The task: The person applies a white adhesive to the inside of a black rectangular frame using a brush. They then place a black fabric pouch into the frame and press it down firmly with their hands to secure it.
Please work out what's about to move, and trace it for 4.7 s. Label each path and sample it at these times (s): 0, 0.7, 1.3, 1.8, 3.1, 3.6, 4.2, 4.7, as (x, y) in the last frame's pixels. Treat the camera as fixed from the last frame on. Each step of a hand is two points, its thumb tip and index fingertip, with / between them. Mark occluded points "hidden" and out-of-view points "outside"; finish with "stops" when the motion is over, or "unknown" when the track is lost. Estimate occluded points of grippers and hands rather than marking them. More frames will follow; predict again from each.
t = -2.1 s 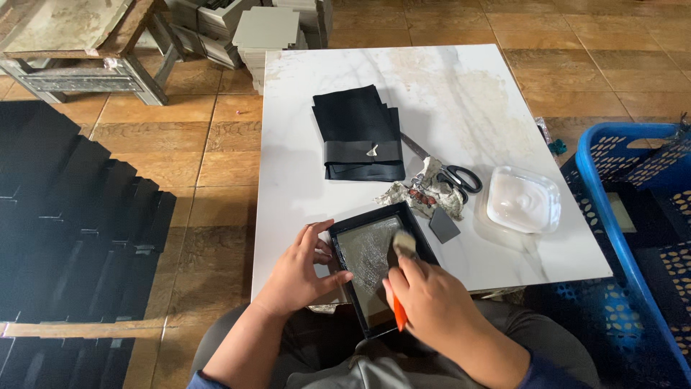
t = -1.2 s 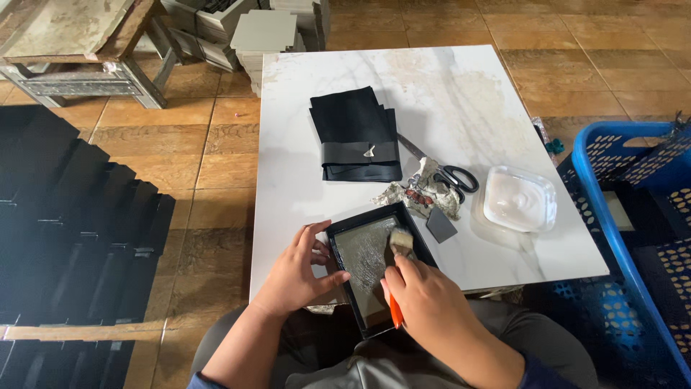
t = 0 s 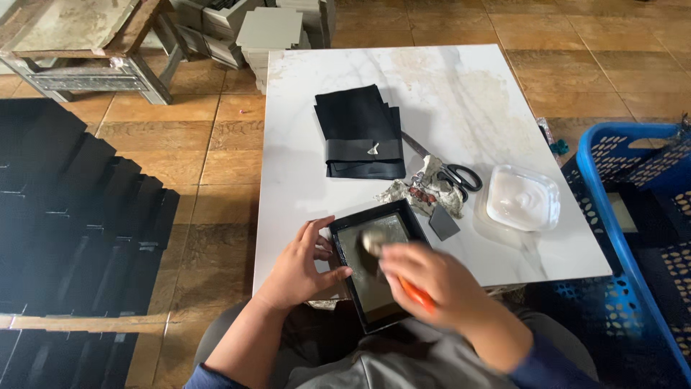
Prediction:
black rectangular box frame: (385, 266) (417, 296) (422, 297) (367, 244) stops
orange-handled brush: (397, 272) (440, 291) (474, 305) (531, 226) (519, 223) stops
banded bundle of black fabric sheets: (360, 134) (360, 134) (360, 134) (360, 134) (358, 132) (357, 130) (353, 132) (360, 119)
left hand: (352, 272)/(333, 220) (346, 265)/(343, 244) (371, 281)/(366, 260) (327, 280)/(314, 274) (301, 232)/(307, 214) (327, 147)/(306, 127) (332, 147)/(311, 116) (331, 147)/(313, 102)
right hand: (392, 279)/(382, 268) (429, 300)/(424, 305) (467, 313)/(459, 321) (550, 228)/(541, 227) (386, 168)/(386, 160) (390, 139)/(395, 124) (381, 152)/(388, 120) (378, 136)/(393, 118)

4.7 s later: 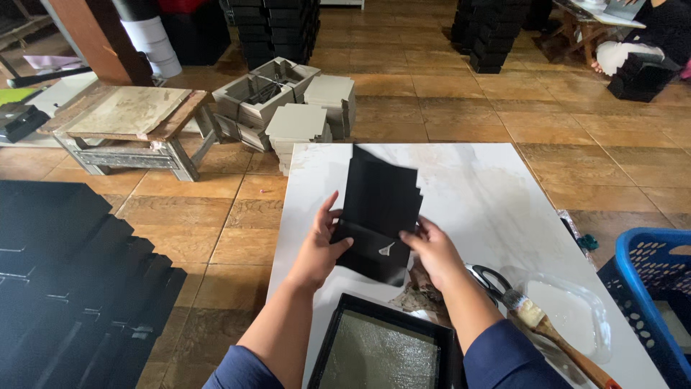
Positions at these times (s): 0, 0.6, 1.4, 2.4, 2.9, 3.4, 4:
banded bundle of black fabric sheets: (378, 216) (379, 217) (381, 214) (371, 240) (368, 244) (369, 235) (384, 219)
left hand: (347, 241)/(332, 197) (347, 234)/(341, 208) (364, 247)/(333, 195) (354, 238)/(339, 218) (344, 240)/(327, 218) (346, 236)/(330, 207) (358, 241)/(337, 206)
right hand: (397, 233)/(412, 214) (405, 225)/(409, 210) (416, 222)/(415, 199) (401, 243)/(410, 212) (382, 267)/(392, 225) (379, 254)/(410, 208) (399, 232)/(420, 205)

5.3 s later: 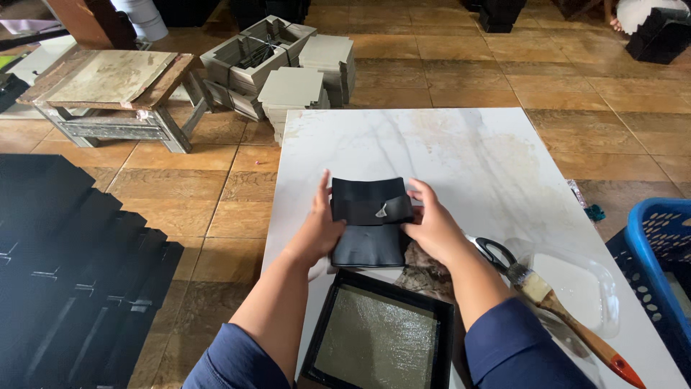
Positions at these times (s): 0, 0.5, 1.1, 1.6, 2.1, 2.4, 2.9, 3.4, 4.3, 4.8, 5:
black rectangular box frame: (379, 336) (379, 336) (379, 336) (359, 350) (386, 344) (388, 341) stops
single black fabric sheet: hidden hidden (365, 248) (436, 373) outside outside (399, 350) (393, 341) (390, 350) stops
left hand: (343, 223)/(324, 173) (337, 219)/(329, 190) (323, 206)/(304, 185) (325, 346)/(327, 306) (325, 352)/(326, 325) stops
right hand: (403, 227)/(415, 181) (376, 266)/(370, 248) (392, 240)/(390, 246) (511, 320)/(505, 309) outside/(448, 364) (450, 381)/(455, 380) (455, 359)/(462, 335) (446, 342)/(459, 306) (435, 356)/(422, 328) outside/(352, 375) outside/(353, 373)

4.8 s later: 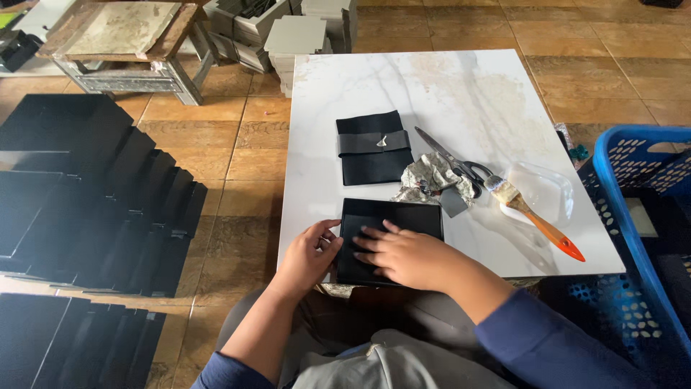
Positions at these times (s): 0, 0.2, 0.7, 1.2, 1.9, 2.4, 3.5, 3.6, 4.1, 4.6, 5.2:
crumpled stained rag: (434, 178) (434, 178) (434, 178) (434, 178) (434, 178) (423, 182) (369, 210) (376, 213) (363, 207) (352, 256) (347, 256)
right hand: (375, 272)/(359, 256) (372, 274)/(360, 259) (367, 250)/(358, 235) (390, 269)/(377, 277) (377, 248)/(371, 255) (432, 182)/(420, 185) (373, 238)/(371, 232) (368, 237)/(368, 235) (357, 222)/(360, 228) (373, 262)/(363, 277) (362, 267)/(355, 273)

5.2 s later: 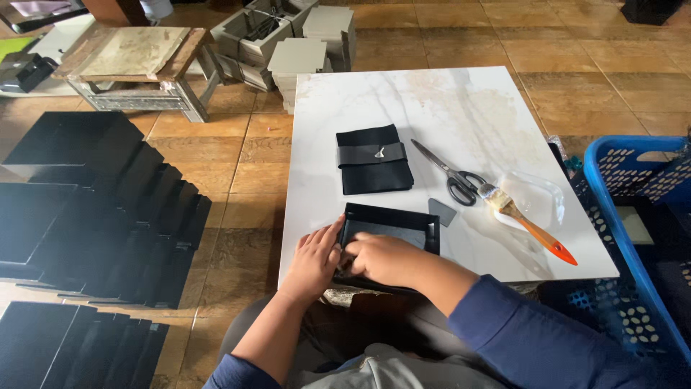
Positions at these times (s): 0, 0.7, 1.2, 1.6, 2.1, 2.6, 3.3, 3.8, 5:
black rectangular box frame: (385, 250) (386, 249) (386, 249) (387, 250) (366, 235) (366, 235) (368, 240) stops
single black fabric sheet: (385, 250) (385, 250) (385, 250) (385, 250) (367, 237) (365, 234) (376, 243) stops
crumpled stained rag: (348, 259) (383, 224) (357, 264) (398, 280) (391, 247) (392, 218) (385, 240) hidden (391, 242)
left hand: (337, 250)/(344, 217) (338, 249)/(343, 216) (337, 248)/(343, 217) (339, 248)/(345, 217) (324, 257)/(352, 232) (400, 250)/(415, 243) (376, 281)/(380, 279) (368, 257)/(375, 255) (384, 257)/(400, 241)
right hand: (362, 271)/(355, 277) (391, 248)/(390, 254) (388, 272)/(381, 288) (414, 273)/(407, 289) (410, 225)/(390, 218) (398, 206)/(395, 196) stops

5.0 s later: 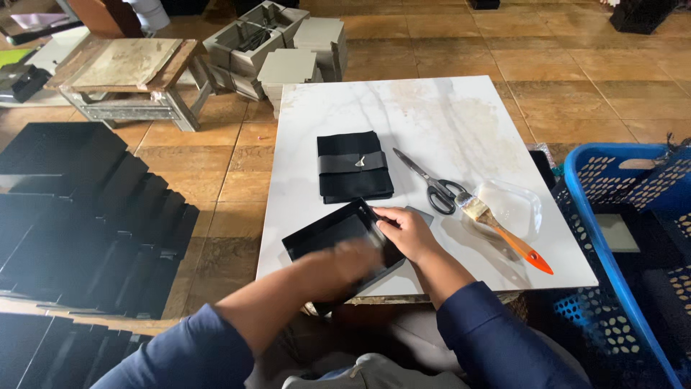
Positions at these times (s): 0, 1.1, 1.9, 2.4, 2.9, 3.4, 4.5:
crumpled stained rag: (369, 254) (365, 270) (356, 250) (343, 263) (329, 277) (378, 256) hidden
left hand: (361, 269)/(378, 253) (364, 255)/(369, 251) (356, 229)/(374, 221) (371, 255)/(388, 253) (314, 282)/(326, 297) (366, 256)/(381, 257) (329, 249)/(323, 245)

